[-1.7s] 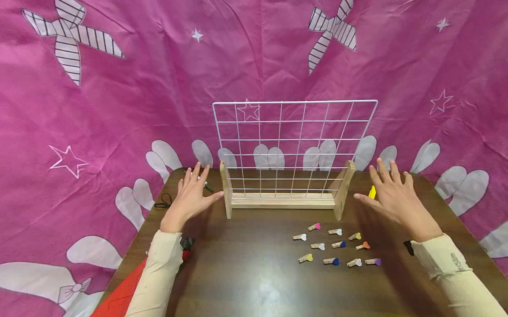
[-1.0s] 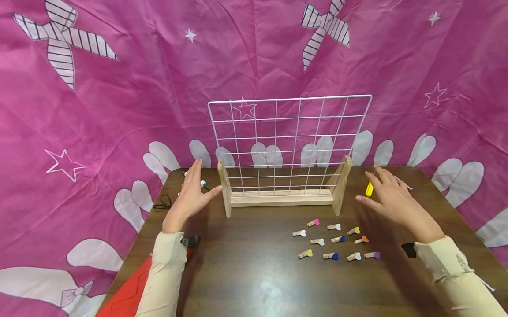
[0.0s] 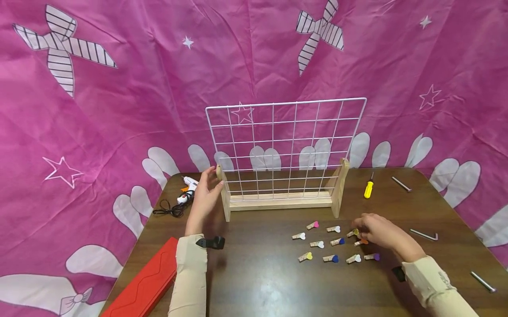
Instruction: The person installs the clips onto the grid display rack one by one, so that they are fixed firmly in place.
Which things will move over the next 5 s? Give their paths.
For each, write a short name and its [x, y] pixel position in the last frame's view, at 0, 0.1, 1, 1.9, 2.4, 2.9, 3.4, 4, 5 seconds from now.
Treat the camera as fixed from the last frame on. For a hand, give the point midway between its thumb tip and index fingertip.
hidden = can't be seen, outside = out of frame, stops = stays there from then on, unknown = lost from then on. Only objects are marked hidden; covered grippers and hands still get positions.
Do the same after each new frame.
wooden clip with yellow heart: [353, 232] [353, 232] [352, 231] [335, 197] [314, 171] [283, 145] [249, 116] [212, 99] [211, 103]
right hand: [355, 233] [355, 234] [355, 233] [341, 198] [321, 172] [282, 145] [250, 110] [212, 93] [209, 98]

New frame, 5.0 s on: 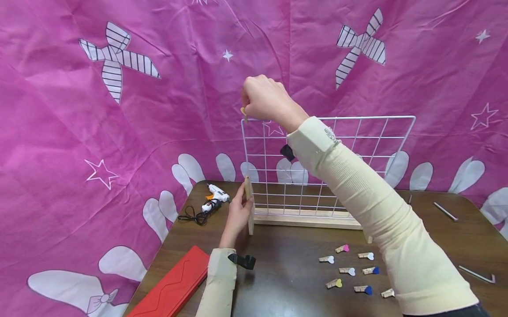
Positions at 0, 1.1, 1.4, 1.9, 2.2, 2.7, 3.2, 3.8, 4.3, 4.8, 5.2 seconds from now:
wooden clip with pink heart: [343, 248] [343, 248] [343, 248] [343, 248] [343, 248] [343, 248] [343, 248] [343, 251] [339, 240] [330, 206] [319, 171]
right hand: [246, 109] [316, 152] [332, 176] [346, 207] [345, 222] [344, 240] [344, 249] [346, 253] [341, 244] [331, 207] [319, 169]

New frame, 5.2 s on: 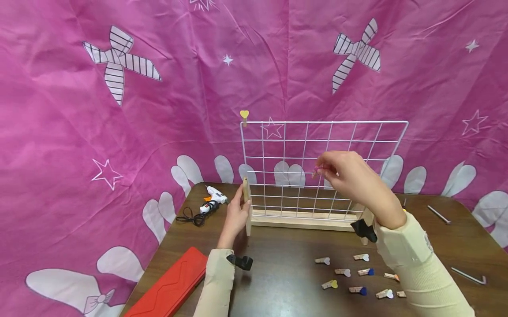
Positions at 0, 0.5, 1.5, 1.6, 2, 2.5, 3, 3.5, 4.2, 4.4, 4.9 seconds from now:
wooden clip with pink heart: [316, 172] [287, 132] [262, 119] stops
right hand: [316, 170] [290, 127] [269, 108] [268, 109] [266, 114] [291, 116] [311, 140] [333, 180] [360, 233] [364, 244] [363, 255]

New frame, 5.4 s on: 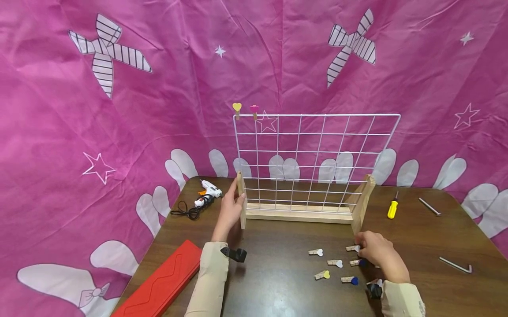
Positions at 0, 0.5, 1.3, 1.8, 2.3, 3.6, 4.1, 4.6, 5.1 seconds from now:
wooden clip with white heart: [353, 248] [354, 248] [347, 215] [331, 184] [300, 132] [273, 111] stops
right hand: [356, 250] [357, 251] [345, 215] [330, 181] [302, 128] [276, 107] [293, 118] [304, 157] [321, 198]

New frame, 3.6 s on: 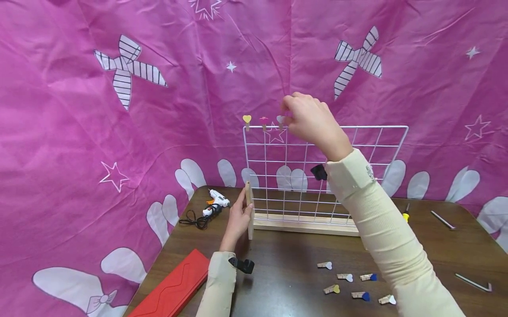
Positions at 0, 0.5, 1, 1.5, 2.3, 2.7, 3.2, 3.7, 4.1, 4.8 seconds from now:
wooden clip with white heart: [325, 265] [325, 265] [325, 265] [325, 265] [325, 265] [324, 264] [324, 264] [318, 260] [308, 243] [304, 189]
right hand: [285, 117] [301, 128] [312, 165] [329, 207] [330, 257] [327, 264] [328, 263] [321, 260] [305, 241] [303, 187]

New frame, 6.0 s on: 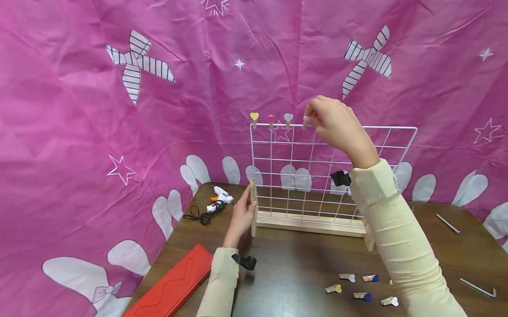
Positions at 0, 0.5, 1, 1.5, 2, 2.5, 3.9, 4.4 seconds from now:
wooden clip with blue heart: [371, 278] [371, 278] [371, 278] [371, 278] [371, 278] [371, 278] [370, 268] [360, 235]
right hand: [306, 117] [306, 119] [319, 139] [332, 177] [355, 215] [365, 250] [369, 269] [358, 233]

